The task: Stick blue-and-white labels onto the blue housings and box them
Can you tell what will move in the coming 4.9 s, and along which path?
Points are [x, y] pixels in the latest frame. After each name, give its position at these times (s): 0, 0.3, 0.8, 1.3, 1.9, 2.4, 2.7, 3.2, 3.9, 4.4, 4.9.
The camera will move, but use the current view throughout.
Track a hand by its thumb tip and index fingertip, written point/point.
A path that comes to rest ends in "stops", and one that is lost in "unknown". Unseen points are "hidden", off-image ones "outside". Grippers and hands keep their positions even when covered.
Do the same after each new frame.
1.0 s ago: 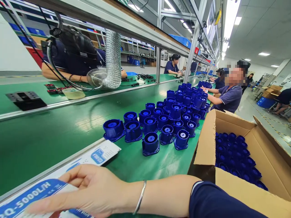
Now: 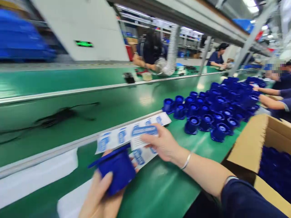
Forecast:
blue plastic housing: [116, 170] [115, 176] [115, 178] [118, 175] stops
blue-and-white label: [144, 136] [141, 152] [132, 172] [136, 168] [136, 168] [136, 168] [136, 168] [136, 168] [134, 169] [134, 170] [136, 167]
left hand: [113, 167]/[112, 154] [111, 172]/[112, 157] [112, 175]/[113, 157] [111, 176]/[115, 158] [113, 175]/[118, 159] [112, 175]/[119, 160] [111, 176]/[119, 160] [113, 175]/[116, 159] [113, 175]/[115, 159] [113, 173]/[115, 158] [127, 176]/[120, 158]
right hand: [139, 141]/[145, 133] [136, 151]/[142, 142] [125, 176]/[133, 165] [129, 172]/[138, 161] [129, 171]/[137, 163] [128, 170]/[137, 161] [129, 171]/[137, 162] [128, 171]/[138, 163] [126, 171]/[136, 164] [126, 172]/[136, 166] [128, 170]/[136, 164]

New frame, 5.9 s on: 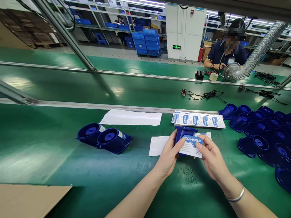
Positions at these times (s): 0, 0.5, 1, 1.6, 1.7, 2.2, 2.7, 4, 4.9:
blue-and-white label: [192, 146] [190, 143] [188, 143] [186, 145] [186, 145] [185, 146] [186, 144] [186, 144] [184, 145]
left hand: [185, 137]/[183, 129] [181, 135]/[182, 129] [181, 134]/[185, 134] [179, 135]/[183, 137] [179, 135]/[182, 136] [177, 136]/[181, 138] [178, 134]/[182, 135] stops
right hand: [197, 142]/[195, 141] [197, 145]/[201, 158] [195, 145]/[201, 158] [193, 146]/[199, 159] [194, 146]/[200, 159] [192, 147]/[198, 160] [194, 145]/[198, 158] [194, 144]/[200, 157] [191, 146]/[196, 157]

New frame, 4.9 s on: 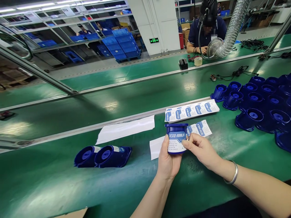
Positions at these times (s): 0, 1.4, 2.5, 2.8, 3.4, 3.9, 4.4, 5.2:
blue plastic housing: [176, 139] [188, 153] [189, 146] [190, 143] [192, 143] [191, 140] [184, 138] [184, 139]
blue-and-white label: [177, 142] [187, 157] [188, 149] [189, 146] [189, 146] [188, 142] [180, 140] [183, 143]
left hand: [167, 133]/[175, 132] [187, 141]/[193, 141] [187, 137]/[193, 134] [199, 151]/[193, 133] [184, 136]/[189, 133] [192, 144]/[189, 131] [190, 141]/[180, 128] [189, 146]/[183, 130]
right hand: [183, 141]/[193, 149] [192, 140]/[180, 131] [192, 131]/[190, 117] [192, 129]/[193, 115] [201, 130]/[195, 115] [199, 127]/[195, 114] [193, 136]/[192, 118] [195, 137]/[191, 119]

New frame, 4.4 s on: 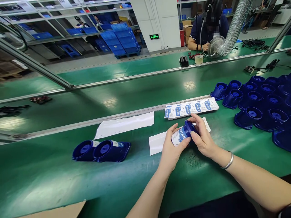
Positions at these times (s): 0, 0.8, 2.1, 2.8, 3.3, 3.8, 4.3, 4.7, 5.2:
blue plastic housing: [184, 134] [182, 135] [183, 135] [187, 133] [189, 134] [125, 154] [123, 154] [115, 154] [106, 155]
blue-and-white label: [180, 136] [182, 139] [182, 139] [185, 135] [189, 134] [144, 150] hidden hidden hidden
labelled blue housing: [85, 151] [85, 151] [85, 151] [85, 151] [85, 151] [85, 151] [85, 151] [68, 157] [54, 157]
labelled blue housing: [111, 151] [111, 151] [111, 151] [111, 151] [111, 151] [111, 151] [93, 153] [88, 155] [79, 160]
left hand: [190, 137]/[179, 125] [188, 142]/[182, 126] [191, 141]/[182, 127] [189, 140]/[182, 125] [188, 149]/[182, 125] [139, 144]/[127, 142] [135, 146]/[106, 139] [126, 147]/[102, 141] [113, 146]/[91, 138]
right hand: [192, 132]/[192, 114] [194, 133]/[191, 116] [193, 131]/[189, 116] [195, 122]/[190, 115] [200, 120]/[192, 116] [195, 126]/[191, 119] [192, 130]/[187, 124] [190, 131]/[185, 127] [188, 131]/[184, 127]

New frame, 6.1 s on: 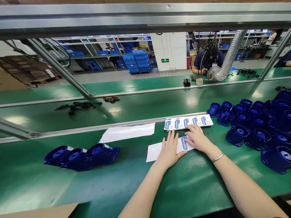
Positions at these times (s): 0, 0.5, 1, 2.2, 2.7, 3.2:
blue plastic housing: [237, 135] [237, 135] [237, 135] [173, 137] [178, 141] [179, 142]
blue-and-white label: [186, 143] [190, 131] [220, 100] [180, 136] [184, 138] [183, 141]
left hand: [186, 151]/[179, 134] [187, 151]/[182, 135] [182, 146]/[178, 133] [161, 135]/[168, 132] [169, 138]/[175, 135] [171, 139]/[173, 131]
right hand: [186, 139]/[184, 135] [194, 128]/[194, 129] [215, 115]/[223, 103] [183, 140]/[187, 132] [185, 137]/[188, 129] [180, 142]/[187, 140]

